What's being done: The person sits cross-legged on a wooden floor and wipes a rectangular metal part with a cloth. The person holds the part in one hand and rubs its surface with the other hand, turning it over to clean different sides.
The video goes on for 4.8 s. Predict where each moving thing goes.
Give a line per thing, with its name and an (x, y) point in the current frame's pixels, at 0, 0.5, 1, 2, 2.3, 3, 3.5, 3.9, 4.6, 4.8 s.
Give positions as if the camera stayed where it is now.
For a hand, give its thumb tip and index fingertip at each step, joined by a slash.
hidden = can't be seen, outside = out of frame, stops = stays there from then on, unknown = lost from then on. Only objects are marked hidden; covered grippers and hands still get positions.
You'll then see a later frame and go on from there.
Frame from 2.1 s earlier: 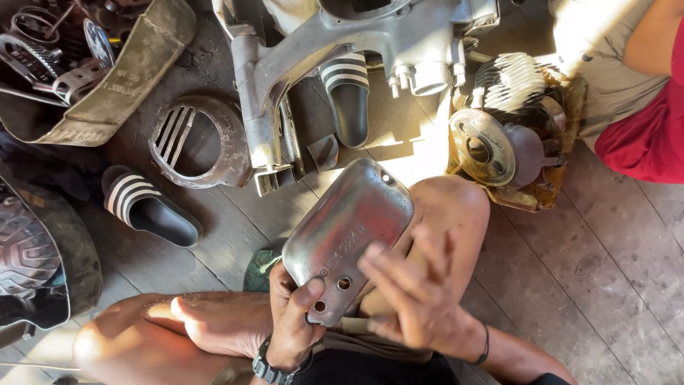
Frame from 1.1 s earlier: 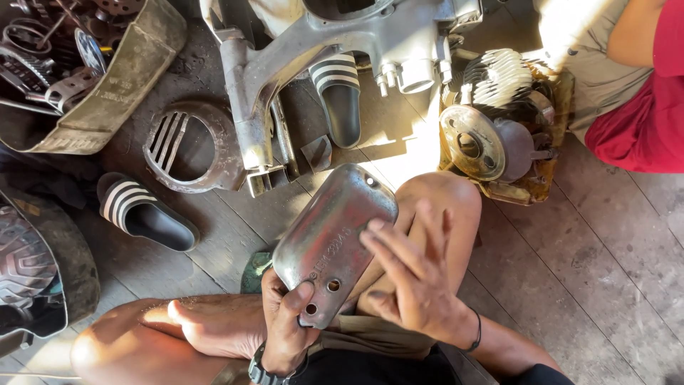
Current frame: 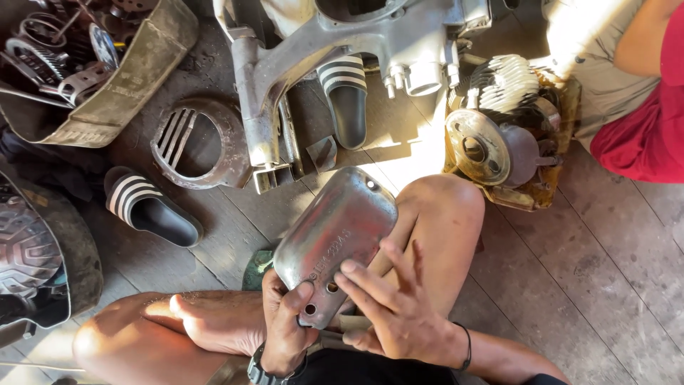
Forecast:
rectangular metal cover: (335, 245) (329, 249) (327, 252) (324, 257) (326, 256) (325, 254) (333, 253) (337, 252) (337, 258) (333, 258)
left hand: (303, 290)/(302, 261) (299, 295)/(301, 261) (296, 300)/(298, 265) (290, 307)/(296, 267) (294, 305)/(296, 268) (290, 303)/(292, 270) (301, 302)/(304, 264) (302, 301)/(304, 263) (305, 305)/(311, 268) (299, 307)/(306, 270)
right hand: (341, 337)/(339, 274) (342, 339)/(341, 276) (342, 338)/(339, 276) (351, 346)/(337, 280) (358, 310)/(361, 257) (345, 331)/(340, 271) (361, 319)/(356, 264) (350, 343)/(346, 275) (352, 350)/(347, 279) (362, 304)/(365, 255)

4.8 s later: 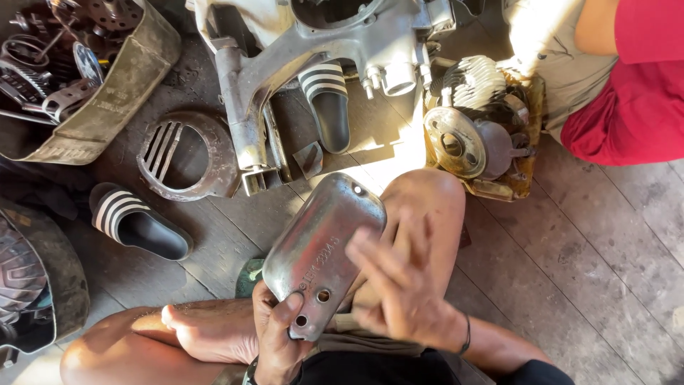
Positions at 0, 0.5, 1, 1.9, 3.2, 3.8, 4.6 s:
rectangular metal cover: (324, 252) (325, 254) (327, 252) (312, 253) (310, 252) (313, 255) (305, 260)
small dark abrasive cloth scrap: hidden hidden hidden hidden (346, 231) (331, 274) (318, 279)
left hand: (292, 301)/(298, 265) (292, 304)/(293, 269) (293, 305)/(293, 267) (279, 305)/(281, 270) (279, 304)/(277, 272) (281, 306)/(286, 268) (273, 312)/(277, 272)
right hand: (353, 295)/(354, 245) (351, 303)/(358, 245) (360, 320)/(354, 247) (345, 315)/(339, 256) (344, 288)/(344, 228) (336, 335)/(328, 273) (332, 343)/(318, 282)

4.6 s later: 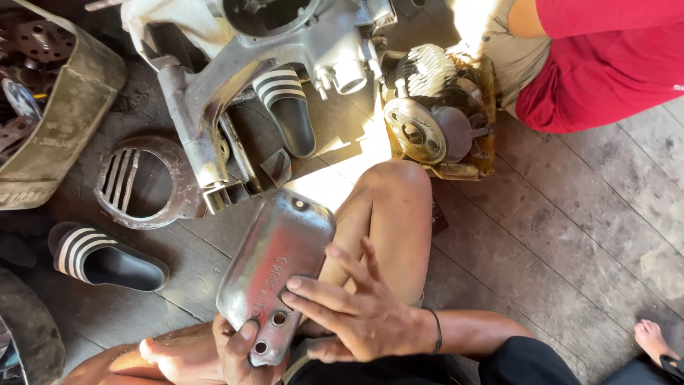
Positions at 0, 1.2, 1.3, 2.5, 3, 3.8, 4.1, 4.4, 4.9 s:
rectangular metal cover: (276, 274) (279, 277) (279, 277) (261, 294) (256, 306) (260, 307) (263, 309) (260, 316) (264, 311)
small dark abrasive cloth scrap: (287, 292) (286, 304) hidden hidden (267, 348) hidden hidden hidden (286, 308)
left hand: (249, 332)/(249, 290) (251, 338)/(247, 298) (251, 337)/(247, 299) (234, 363)/(227, 325) (231, 375)/(226, 333) (235, 373)/(230, 336) (238, 373)/(229, 337) (233, 383)/(228, 343) (241, 377)/(233, 336)
right hand: (310, 354)/(288, 295) (310, 352)/(292, 293) (312, 345)/(293, 291) outside/(271, 344) outside/(268, 349) outside/(272, 340) (300, 369)/(284, 317) outside/(279, 319) (303, 377)/(288, 307)

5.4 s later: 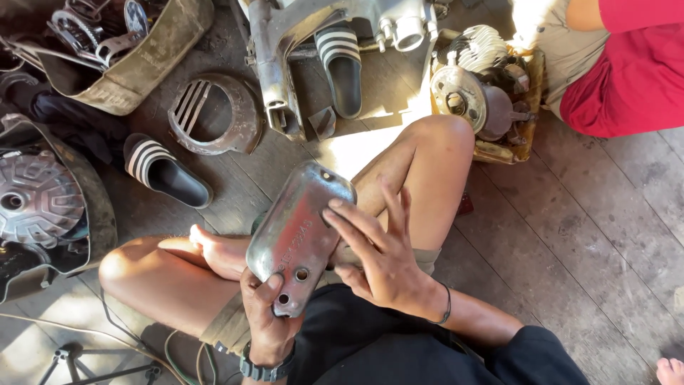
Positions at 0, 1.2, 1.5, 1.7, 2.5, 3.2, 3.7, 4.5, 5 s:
rectangular metal cover: (301, 236) (301, 234) (302, 233) (303, 231) (314, 227) stops
small dark abrasive cloth scrap: (328, 212) hidden hidden hidden hidden hidden hidden (342, 203) (336, 193)
left hand: (273, 282)/(273, 258) (274, 278)/(274, 254) (276, 278)/(275, 252) (276, 277)/(277, 251) (288, 270)/(291, 251) (283, 270)/(286, 253) (277, 266)/(285, 243) (269, 246)/(280, 248) (269, 248)/(284, 246)
right hand: (331, 265)/(329, 212) (319, 298)/(308, 252) (324, 292)/(317, 243) (326, 294)/(317, 244) (342, 271)/(330, 228) (328, 302)/(322, 247) (333, 299)/(326, 246) (337, 266)/(337, 203) (329, 264)/(329, 195)

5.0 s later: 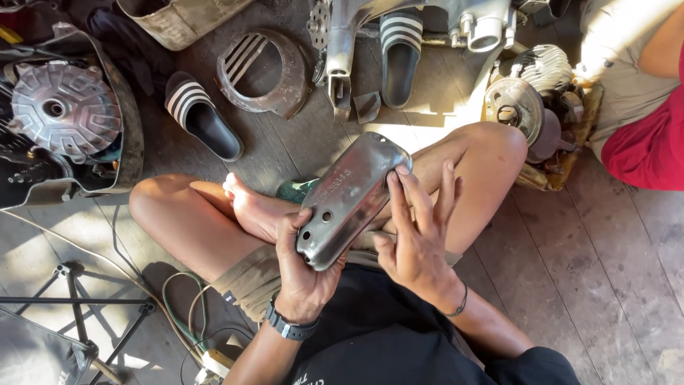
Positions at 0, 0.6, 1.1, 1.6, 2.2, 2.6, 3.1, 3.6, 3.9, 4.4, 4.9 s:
small dark abrasive cloth scrap: (393, 174) hidden hidden hidden (359, 195) (380, 166) (379, 166) (382, 165) (382, 166) (380, 166) (382, 201)
right hand: (373, 242)/(385, 175) (348, 253)/(360, 191) (345, 244)/(359, 185) (349, 235)/(368, 178) (341, 251)/(351, 193) (363, 223)/(372, 163) (365, 218)/(371, 164) (369, 220)/(375, 164) (358, 218)/(372, 168) (368, 220)/(372, 164) (387, 202)/(381, 190)

